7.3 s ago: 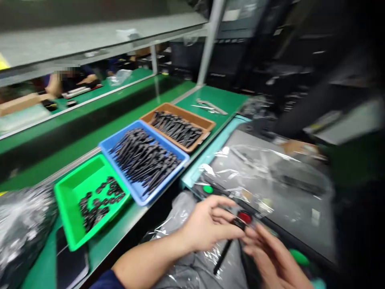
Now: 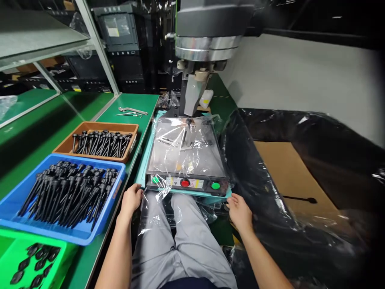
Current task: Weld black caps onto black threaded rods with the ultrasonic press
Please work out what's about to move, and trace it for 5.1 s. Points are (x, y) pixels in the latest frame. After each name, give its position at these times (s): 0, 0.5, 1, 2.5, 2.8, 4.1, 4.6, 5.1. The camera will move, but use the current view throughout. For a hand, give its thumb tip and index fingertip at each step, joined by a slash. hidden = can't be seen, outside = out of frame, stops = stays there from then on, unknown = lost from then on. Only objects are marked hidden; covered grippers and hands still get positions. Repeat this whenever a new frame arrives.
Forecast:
clear plastic film sheet: (183, 165) (183, 165) (183, 165) (187, 175) (182, 180) hidden (169, 209) (169, 209)
black threaded rod with cap: (188, 128) (188, 128) (188, 128) (188, 128) (188, 128) (188, 128) (186, 127) (201, 137)
left hand: (142, 188)/(143, 185) (154, 183)/(146, 177) (154, 179)/(149, 177) (146, 199)/(144, 206) (144, 205)/(145, 209) unknown
right hand: (229, 197)/(229, 194) (221, 189)/(225, 186) (219, 186)/(225, 187) (230, 206)/(227, 204) (235, 203)/(228, 200) (221, 193)/(218, 190) (187, 122)/(186, 122) (210, 133)/(208, 127)

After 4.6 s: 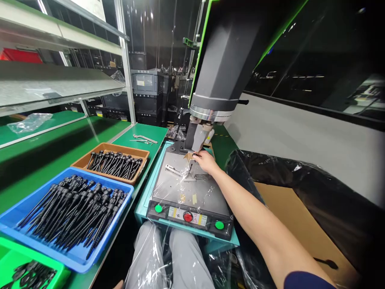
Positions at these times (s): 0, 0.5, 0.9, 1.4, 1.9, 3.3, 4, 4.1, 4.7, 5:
clear plastic film sheet: (177, 233) (177, 233) (177, 233) (168, 286) outside outside (184, 250) (186, 244) (181, 238) (179, 232)
black threaded rod with cap: (192, 160) (206, 171) (187, 214) (208, 224) (165, 236) hidden hidden hidden hidden hidden
right hand: (193, 155)/(192, 155) (215, 169)/(212, 164) (205, 198)/(201, 195) (215, 221)/(213, 206) (167, 220)/(165, 210) (194, 204)/(186, 202) (214, 180)/(220, 184) (213, 176)/(220, 181) (204, 189)/(202, 181) (203, 188)/(202, 186)

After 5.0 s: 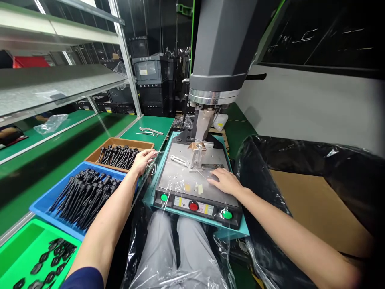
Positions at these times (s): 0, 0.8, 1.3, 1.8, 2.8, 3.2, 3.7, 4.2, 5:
clear plastic film sheet: (183, 221) (185, 222) (182, 223) (191, 211) (195, 203) (194, 199) (198, 181) (199, 172) (198, 177)
left hand: (156, 153)/(155, 151) (156, 153)/(153, 148) (162, 160)/(158, 151) (184, 189)/(172, 168) (183, 176)/(169, 157) (176, 157)/(171, 155) (170, 132)/(166, 134) (181, 128)/(177, 129) (177, 135)/(173, 133)
right hand: (210, 179)/(210, 177) (208, 178)/(211, 184) (210, 172)/(211, 175) (220, 146)/(218, 149) (220, 130)/(220, 135) (215, 132)/(221, 137) (227, 123)/(231, 128) unknown

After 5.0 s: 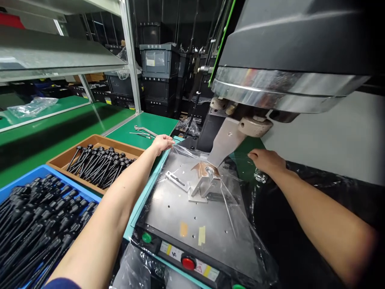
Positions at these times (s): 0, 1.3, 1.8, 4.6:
clear plastic film sheet: (199, 209) (197, 212) (196, 210) (188, 287)
left hand: (177, 143)/(172, 139) (178, 159)/(173, 156) (179, 151)/(174, 151) outside
right hand: (249, 153)/(248, 156) (243, 164)/(243, 169) (243, 166)/(242, 171) unknown

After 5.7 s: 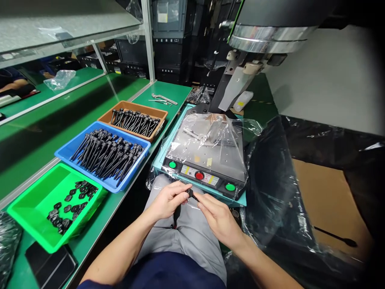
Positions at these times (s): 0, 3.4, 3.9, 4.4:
clear plastic film sheet: (205, 153) (200, 171) (200, 173) (201, 175)
black threaded rod with cap: (182, 202) (217, 121) stops
right hand: (200, 204)/(190, 194) (233, 167)/(223, 165) (252, 193)/(248, 189) (248, 192)/(242, 188)

